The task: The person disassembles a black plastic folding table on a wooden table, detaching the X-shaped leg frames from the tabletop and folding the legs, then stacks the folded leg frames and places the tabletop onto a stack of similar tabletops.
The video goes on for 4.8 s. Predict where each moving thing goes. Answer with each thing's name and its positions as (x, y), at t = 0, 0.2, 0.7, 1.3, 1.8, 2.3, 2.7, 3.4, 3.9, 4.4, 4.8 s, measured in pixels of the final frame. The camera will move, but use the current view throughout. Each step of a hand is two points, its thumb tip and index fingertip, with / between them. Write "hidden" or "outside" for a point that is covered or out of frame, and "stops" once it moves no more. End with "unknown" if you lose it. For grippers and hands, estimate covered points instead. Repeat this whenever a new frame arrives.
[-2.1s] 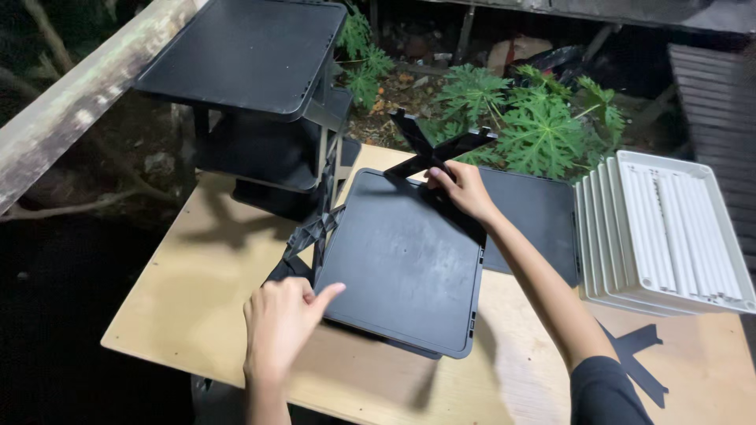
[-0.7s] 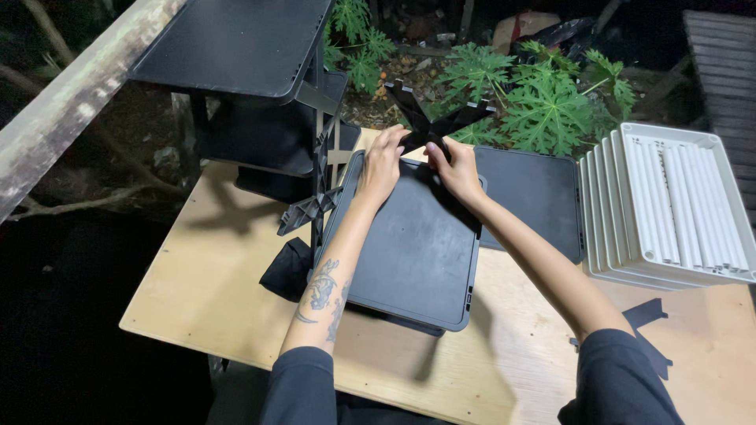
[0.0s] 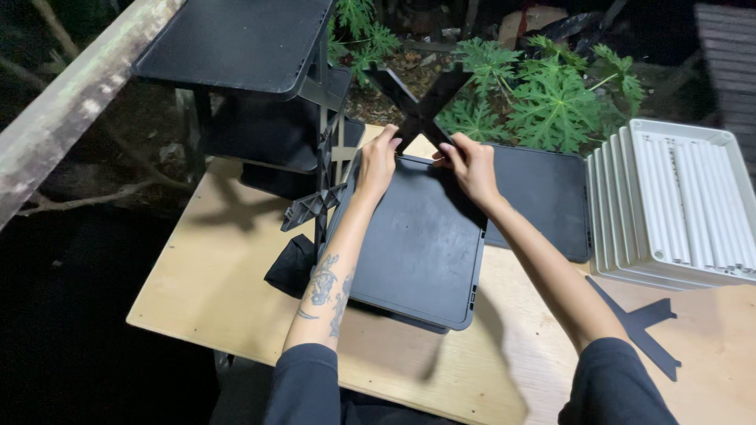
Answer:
black X-shaped leg frame: (421, 116) (430, 124) (632, 247) (648, 331) (638, 321) (643, 311) stops
black X-shaped leg frame: (323, 198) (323, 198) (323, 198) (323, 198) (323, 198) (323, 198) (323, 198) (340, 195) stops
left hand: (401, 135)/(401, 125) (410, 141)/(409, 127) (539, 258)/(533, 214) (596, 359)/(598, 334) (591, 351)/(593, 325) (618, 356)/(617, 309) (411, 311)/(408, 319) (339, 233)/(332, 235) stops
right hand: (447, 145)/(449, 151) (457, 148)/(448, 142) (664, 289)/(662, 255) (671, 373)/(683, 351) (654, 357)/(666, 337) (699, 352)/(713, 340) (584, 259)/(584, 254) (353, 187)/(351, 180) (358, 182)/(356, 178) stops

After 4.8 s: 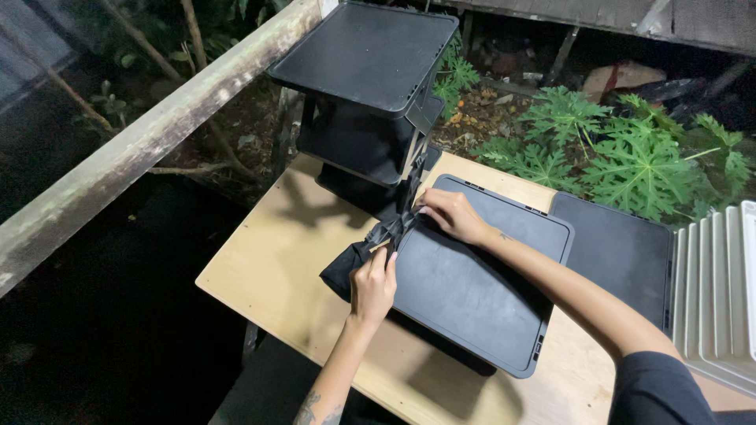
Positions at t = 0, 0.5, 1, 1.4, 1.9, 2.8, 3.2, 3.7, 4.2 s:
left hand: (394, 255)/(390, 254) (392, 254)/(390, 250) (394, 256)/(382, 250) (396, 254)/(383, 263) (385, 274)/(372, 270) (391, 277)/(393, 258) (389, 271)/(396, 260) (381, 264)/(393, 258) (383, 265)/(393, 263)
right hand: (424, 211)/(423, 204) (419, 209)/(415, 204) (417, 209)/(420, 205) (417, 210)/(423, 206) (423, 213)/(428, 202) (397, 252)/(397, 244) (398, 250)/(400, 244) (393, 220)/(409, 214) (392, 223)/(407, 213)

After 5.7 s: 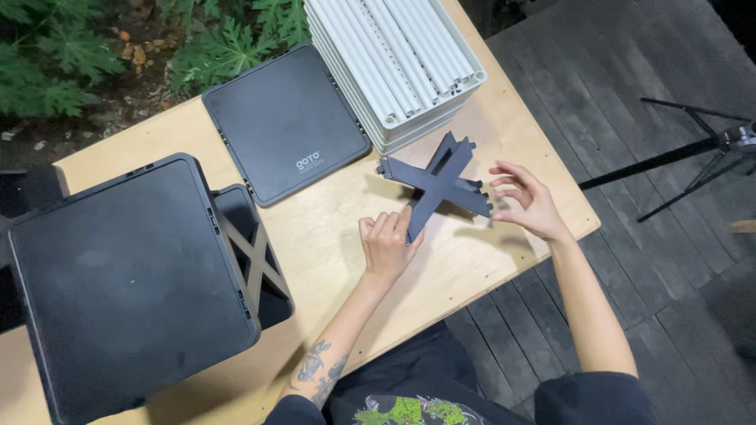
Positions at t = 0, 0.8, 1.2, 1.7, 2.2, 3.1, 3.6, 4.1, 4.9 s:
black square plastic tabletop: (132, 283) (132, 283) (132, 283) (168, 258) (219, 321) (295, 267) (297, 265) (298, 266) (288, 261)
black table base with X-shaped legs: (253, 257) (253, 257) (253, 257) (250, 322) hidden hidden hidden hidden hidden
left hand: (422, 231)/(410, 209) (428, 217)/(409, 193) (356, 280)/(340, 266) (60, 280)/(52, 267) (103, 349)/(112, 312) (194, 271)/(224, 254) (186, 269)/(227, 252) (185, 274)/(228, 258) (175, 258)/(212, 259)
right hand: (491, 220)/(501, 161) (467, 195)/(469, 173) (403, 184)/(398, 179) (244, 172)/(238, 182) (288, 214)/(279, 223) (376, 177)/(347, 184) (370, 173)/(346, 188) (370, 172)/(348, 176) (373, 173)/(345, 184)

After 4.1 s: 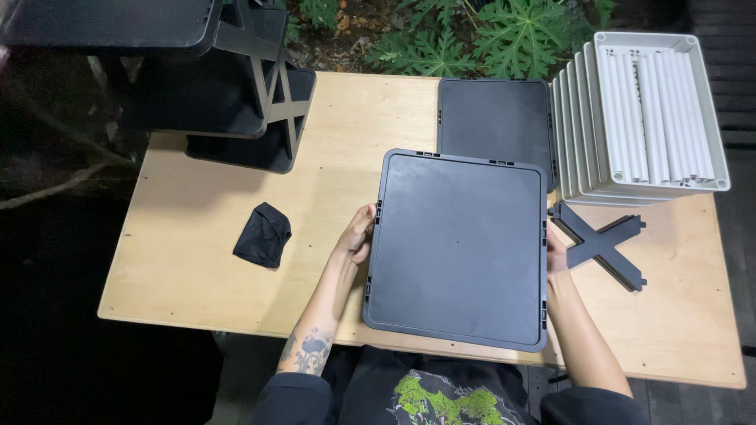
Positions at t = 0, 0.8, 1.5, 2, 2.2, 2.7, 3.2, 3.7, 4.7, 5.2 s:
black square plastic tabletop: (458, 246) (452, 237) (406, 231) (405, 228) (392, 249) (402, 254) (403, 252) (403, 246) (409, 239) (403, 238)
left hand: (372, 200)/(396, 208) (372, 185)/(386, 202) (292, 215)/(313, 209) (318, 184)/(340, 172) (323, 177)/(348, 165) (316, 176)/(347, 168) (325, 233)/(332, 210) (320, 232)/(333, 212) (318, 221)/(338, 217) (322, 308)/(335, 287)
right hand: (546, 209)/(521, 202) (550, 211)/(508, 207) (491, 221)/(497, 167) (477, 207)/(482, 178) (474, 242)/(486, 204) (509, 224)/(503, 207) (500, 213)/(472, 206) (510, 288)/(488, 272) (521, 239)/(524, 222) (463, 182)/(446, 156)

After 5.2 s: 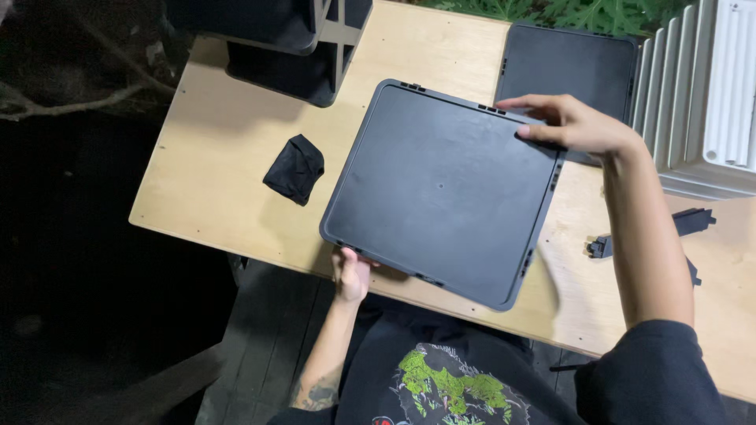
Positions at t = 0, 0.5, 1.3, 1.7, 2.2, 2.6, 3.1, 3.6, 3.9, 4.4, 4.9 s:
black square plastic tabletop: (441, 189) (491, 221) (512, 220) (510, 218) (508, 215) (510, 211) (516, 209) (514, 212) (514, 214) (508, 219) (513, 201)
black X-shaped leg frame: hidden hidden hidden hidden hidden (424, 153) (424, 168) (419, 174) (417, 174) (404, 180) (407, 182)
left hand: (344, 249)/(359, 231) (400, 120)/(431, 123) (429, 128)/(462, 115) (425, 131)/(457, 124) (422, 127)/(453, 126) (408, 139)/(411, 126) (410, 198)/(421, 181) (416, 214)/(426, 197) (412, 216)/(422, 199) (407, 220)/(415, 219) (403, 205)/(419, 198)
right hand: (518, 137)/(503, 108) (583, 269)/(566, 269) (587, 240)/(580, 209) (587, 236)/(582, 204) (582, 236)/(577, 201) (587, 231)/(580, 198) (594, 229)/(587, 198) (589, 228)/(581, 197) (588, 231)/(581, 199) (587, 228)/(575, 204) (591, 217)/(582, 195)

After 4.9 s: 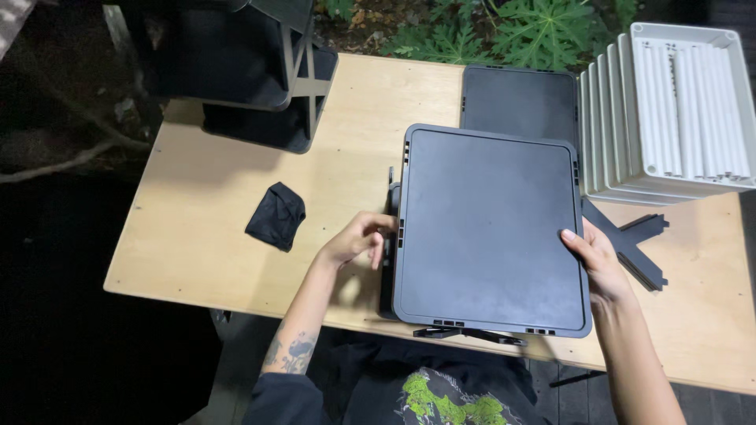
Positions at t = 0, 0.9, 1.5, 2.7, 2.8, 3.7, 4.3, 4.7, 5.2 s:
black square plastic tabletop: (491, 226) (510, 96) (508, 125) (520, 120) stops
black table base with X-shaped legs: (387, 283) (387, 283) (387, 283) (387, 283) (469, 229) (445, 249) stops
black X-shaped leg frame: (390, 218) (379, 230) (379, 230) (379, 230) (381, 227) (385, 210) (384, 233) (396, 190) (438, 185)
left hand: (389, 241)/(403, 232) (445, 109)/(440, 94) (451, 140)/(453, 116) (346, 190)/(354, 187) (362, 219)/(366, 209) (390, 216)/(386, 201) (390, 221)/(387, 208) (401, 193)/(393, 173) (423, 210)/(394, 152)
right hand: (564, 234)/(553, 214) (531, 130)/(582, 93) (522, 163)/(560, 137) (536, 230)/(530, 215) (522, 247)/(521, 228) (443, 232)/(435, 213) (393, 213)/(393, 183) (401, 212)/(397, 185) (455, 227)/(468, 190)

